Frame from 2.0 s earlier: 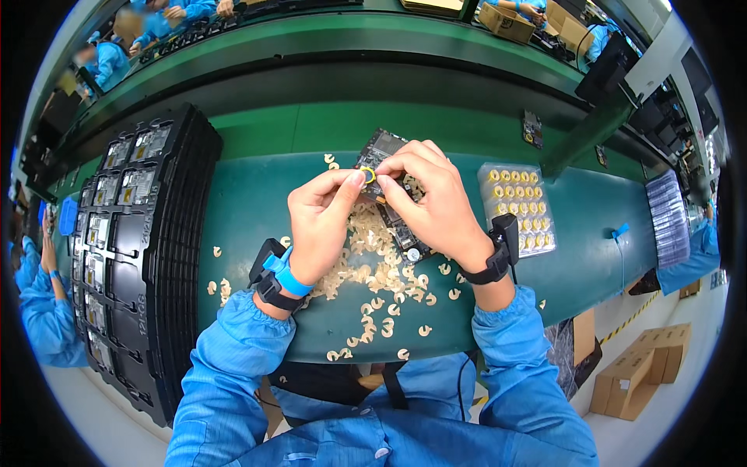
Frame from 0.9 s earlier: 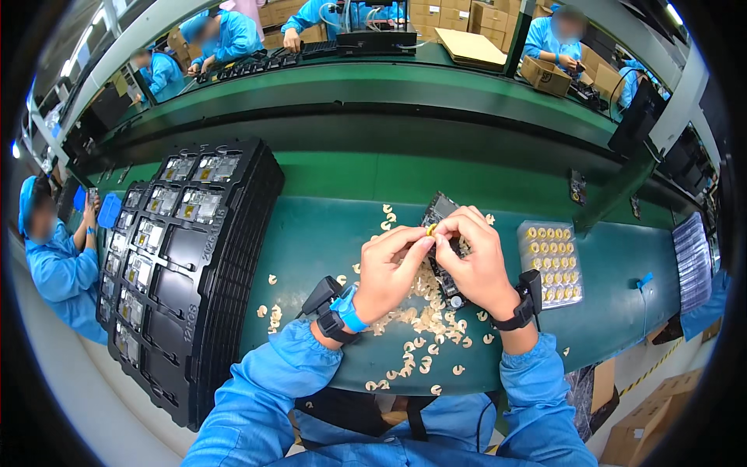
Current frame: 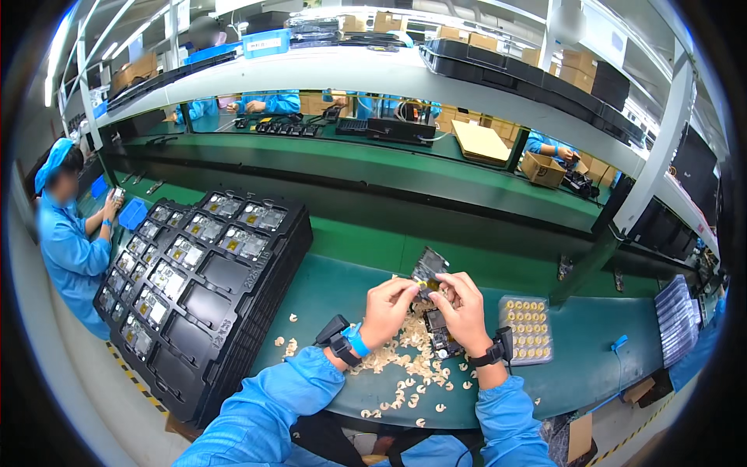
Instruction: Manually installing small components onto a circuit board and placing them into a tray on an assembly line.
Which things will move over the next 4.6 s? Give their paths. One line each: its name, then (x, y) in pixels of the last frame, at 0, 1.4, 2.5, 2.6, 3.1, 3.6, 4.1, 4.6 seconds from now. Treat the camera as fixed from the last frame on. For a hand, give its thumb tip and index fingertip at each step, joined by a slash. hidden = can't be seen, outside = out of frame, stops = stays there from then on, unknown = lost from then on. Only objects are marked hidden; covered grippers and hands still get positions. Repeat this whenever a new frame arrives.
black circuit board: (430, 270) (438, 282) (446, 267) stops

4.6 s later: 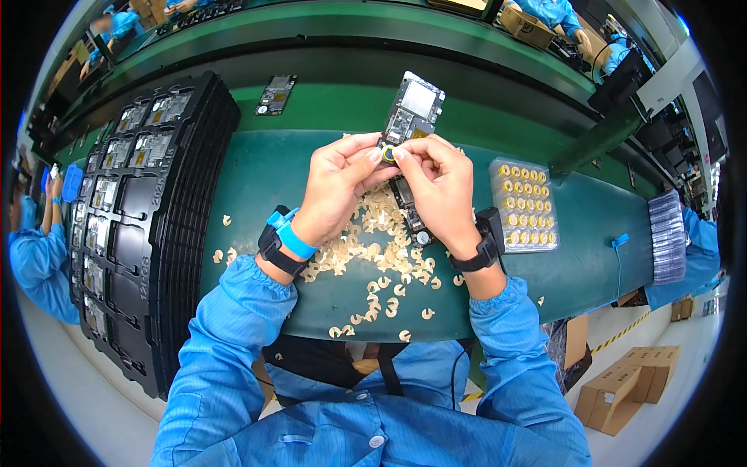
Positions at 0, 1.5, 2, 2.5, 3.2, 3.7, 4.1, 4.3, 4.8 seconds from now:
black circuit board: (412, 112) (411, 110) (410, 112) (410, 112) (415, 121) (494, 109) (507, 113) stops
black circuit board: (275, 95) (275, 95) (275, 95) (275, 95) (275, 95) (275, 95) (335, 94) (347, 94) (411, 143)
left hand: (378, 150)/(390, 135) (377, 146)/(384, 130) (376, 144)/(381, 128) (380, 151)/(384, 130) (387, 156)/(390, 132) (371, 162)/(380, 139) (357, 149)/(359, 130) (352, 144)/(350, 127) (368, 144)/(378, 141)
right hand: (401, 156)/(404, 156) (401, 163)/(395, 149) (403, 163)/(395, 150) (403, 164)/(396, 152) (415, 147)/(421, 163) (497, 111)/(500, 114) (345, 103)/(369, 83) (353, 95)/(369, 67) (394, 142)/(412, 105)

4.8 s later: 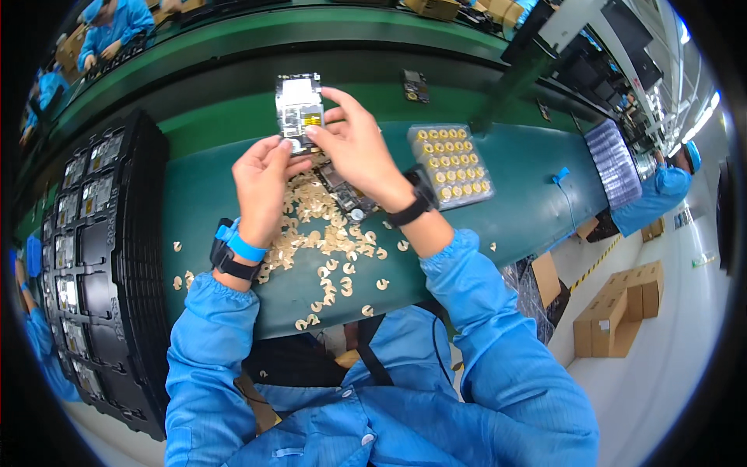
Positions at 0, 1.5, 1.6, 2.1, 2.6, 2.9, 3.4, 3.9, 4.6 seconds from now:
black circuit board: (300, 113) (338, 114) (338, 114) (343, 113) (345, 115) (345, 116) (348, 128) (348, 136) (342, 149)
clear plastic tray sheet: (451, 165) (449, 162) (448, 163) (452, 160) (449, 161) (480, 145) (573, 285) (512, 289) (505, 292)
right hand: (310, 133)/(321, 95) (474, 195)/(474, 190) (470, 197)/(470, 192) (468, 197)/(469, 192) (465, 199)/(466, 192) (518, 187)/(517, 184) (612, 297)/(608, 294) (537, 299)/(538, 300) (535, 278)/(535, 279)

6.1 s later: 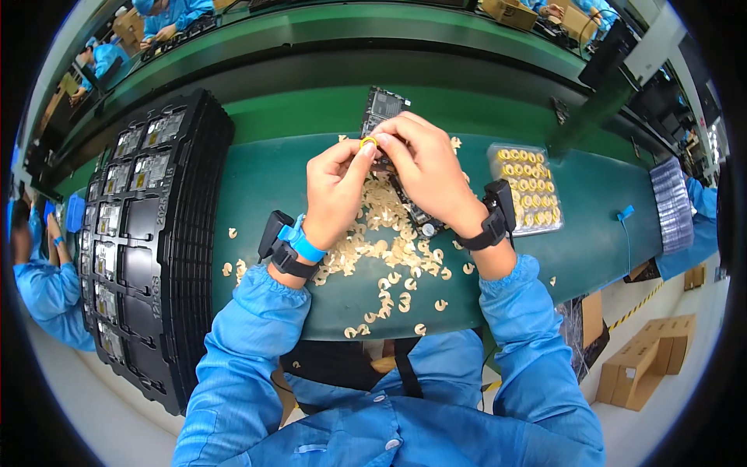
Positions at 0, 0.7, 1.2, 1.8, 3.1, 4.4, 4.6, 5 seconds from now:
black circuit board: (383, 119) (387, 132) (394, 128) (388, 135) (393, 123) (404, 119) (408, 118) (411, 118)
yellow ring component: (369, 142) (376, 148) (383, 147) (374, 142) (395, 134) (378, 151) stops
left hand: (372, 149)/(382, 151) (376, 153)/(381, 150) (376, 154)/(380, 146) (364, 145)/(373, 140) (374, 148)/(377, 126) stops
right hand: (384, 142)/(384, 141) (391, 158)/(395, 153) (391, 159)/(400, 155) (401, 141)/(408, 136) (402, 138)/(404, 141) (390, 152)/(396, 150) stops

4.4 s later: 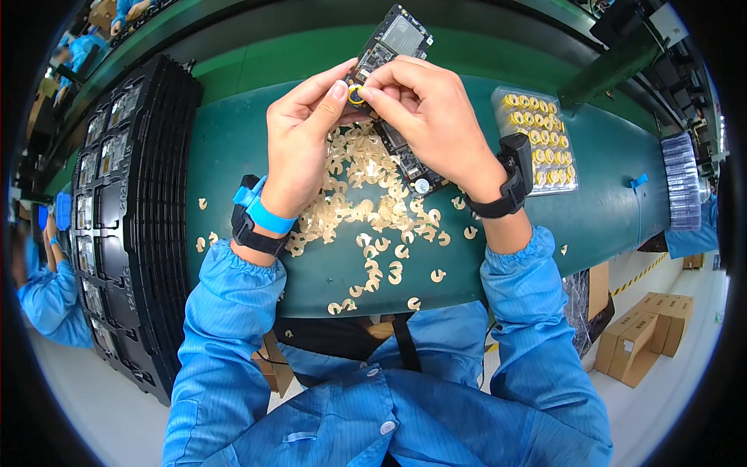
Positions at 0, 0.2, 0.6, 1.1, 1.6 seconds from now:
left hand: (340, 83)/(355, 62) (343, 86)/(356, 62) (356, 94)/(358, 60) (351, 91)/(354, 65) (343, 88)/(349, 64)
right hand: (370, 95)/(379, 93) (371, 96)/(380, 94) (370, 95)/(379, 91) (369, 90)/(379, 86) (368, 91)/(366, 77)

